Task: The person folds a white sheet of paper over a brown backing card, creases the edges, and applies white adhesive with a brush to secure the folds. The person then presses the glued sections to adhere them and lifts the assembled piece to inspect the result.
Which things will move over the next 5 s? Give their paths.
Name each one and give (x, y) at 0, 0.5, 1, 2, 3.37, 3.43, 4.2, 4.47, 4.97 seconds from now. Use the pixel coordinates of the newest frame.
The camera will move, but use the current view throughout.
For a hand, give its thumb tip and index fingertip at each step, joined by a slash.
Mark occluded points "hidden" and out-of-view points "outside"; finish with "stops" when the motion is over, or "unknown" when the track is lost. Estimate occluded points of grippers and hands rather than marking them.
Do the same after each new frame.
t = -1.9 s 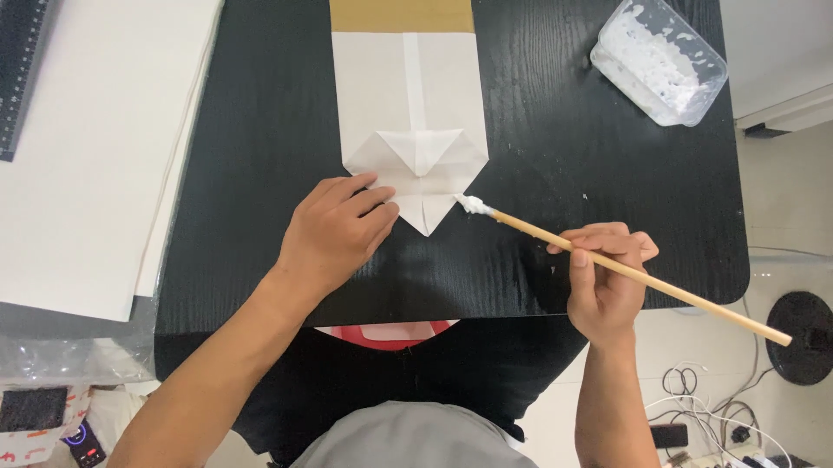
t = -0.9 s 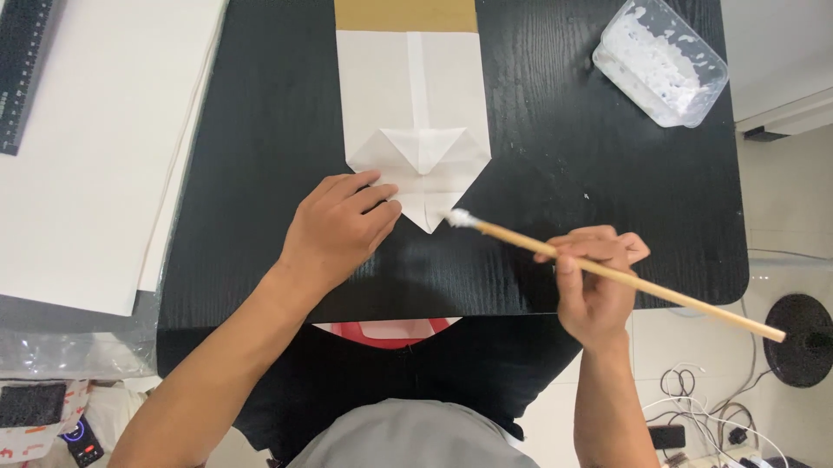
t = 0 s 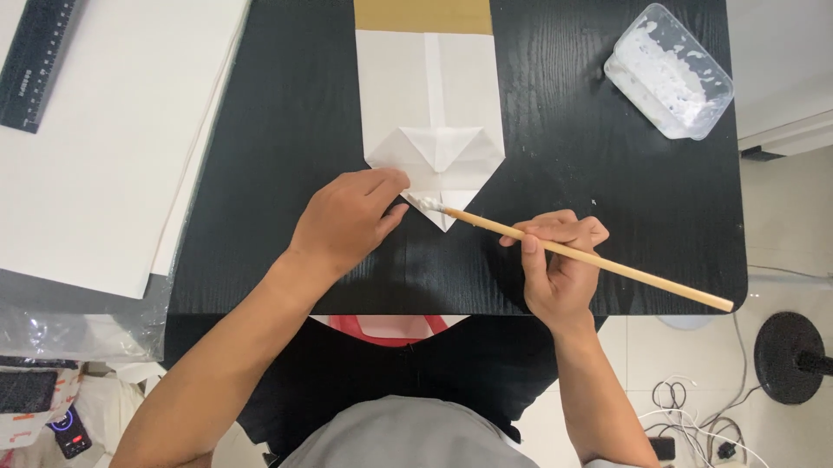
wooden-handled glue brush: (573, 254) (614, 277) (568, 255) (580, 271) (705, 174) (702, 174) stops
white paper sleeve on brown card: (432, 96) (432, 96) (432, 96) (432, 96) (405, 183) (405, 182) (406, 175) (405, 175) (402, 166)
left hand: (401, 207)/(402, 185) (401, 209)/(401, 187) (400, 209)/(401, 186) (382, 196)/(400, 183) (421, 319)/(410, 253) (421, 315)/(407, 252) (414, 262)/(398, 240) (415, 252)/(397, 212) (407, 243)/(399, 205)
right hand: (522, 230)/(521, 229) (555, 244)/(552, 248) (531, 223)/(525, 237) (532, 233)/(529, 244) (689, 151)/(711, 140) (685, 155)/(714, 137) unknown

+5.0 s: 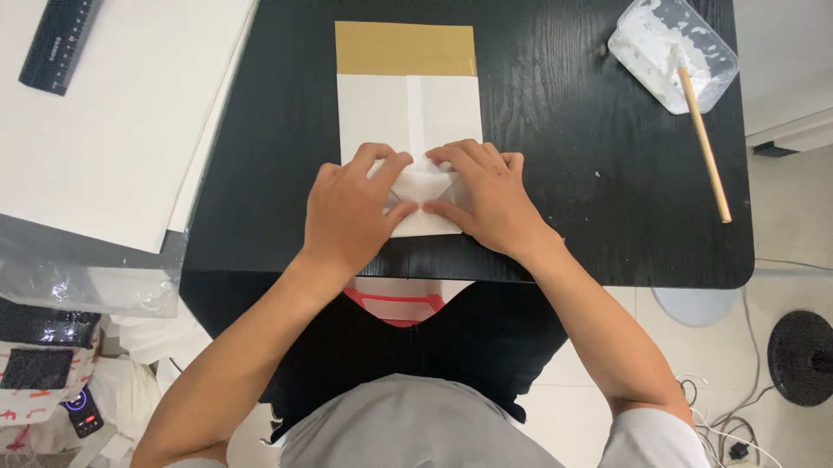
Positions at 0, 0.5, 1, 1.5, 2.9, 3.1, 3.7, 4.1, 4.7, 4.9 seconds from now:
white paper sleeve on brown card: (411, 131) (412, 130) (413, 130) (409, 134) (412, 164) (419, 163) (336, 185) (300, 188) (222, 266) (216, 269)
left hand: (415, 205)/(408, 168) (412, 269)/(428, 242) (402, 276)/(405, 248) (395, 226)/(392, 188) (397, 272)/(408, 262) (433, 275)/(432, 267) (253, 87)/(213, 103) (176, 107)/(144, 146) (17, 228)/(32, 254) outside/(5, 247)
right hand: (431, 209)/(429, 162) (432, 222)/(437, 183) (445, 262)/(438, 229) (430, 201)/(428, 174) (482, 249)/(544, 205) (488, 250)/(466, 207) (462, 275)/(465, 292) (438, 280)/(437, 275) (407, 334)/(404, 327) (406, 339)/(408, 337)

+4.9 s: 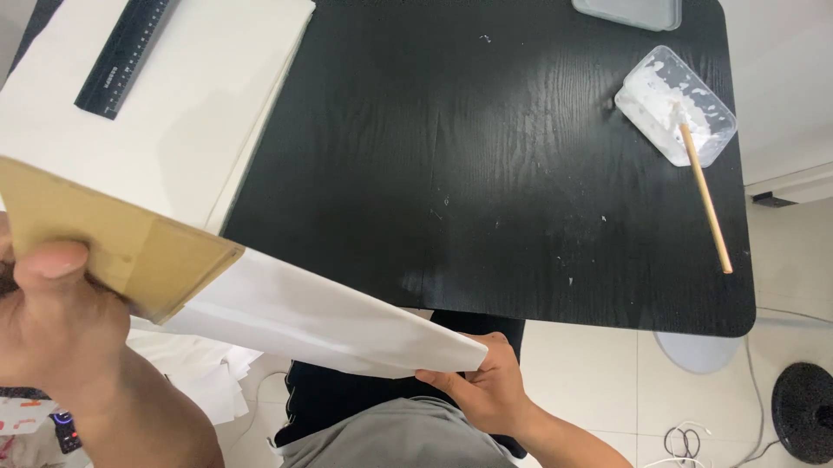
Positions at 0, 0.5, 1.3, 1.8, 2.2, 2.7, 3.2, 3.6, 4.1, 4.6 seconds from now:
white paper sleeve on brown card: (247, 292) (342, 236) (434, 157) (435, 158) (435, 158) (435, 156) (428, 162) (431, 165) (422, 187) (401, 188)
left hand: (45, 241)/(51, 259) (274, 132)/(235, 157) (408, 158)/(387, 137) (412, 156)/(393, 144) (406, 147)/(398, 136) (403, 131)/(397, 129) (390, 133)/(391, 140) (401, 154)/(389, 156) (382, 193)/(376, 202) (363, 193)/(362, 196)
right hand: (418, 370)/(420, 369) (483, 307)/(459, 299) (523, 279)/(505, 297) (522, 278)/(504, 294) (522, 278)/(505, 292) (519, 280)/(515, 306) (518, 281)/(509, 303) (538, 268)/(519, 252) (577, 243)/(544, 221) (565, 232)/(534, 216)

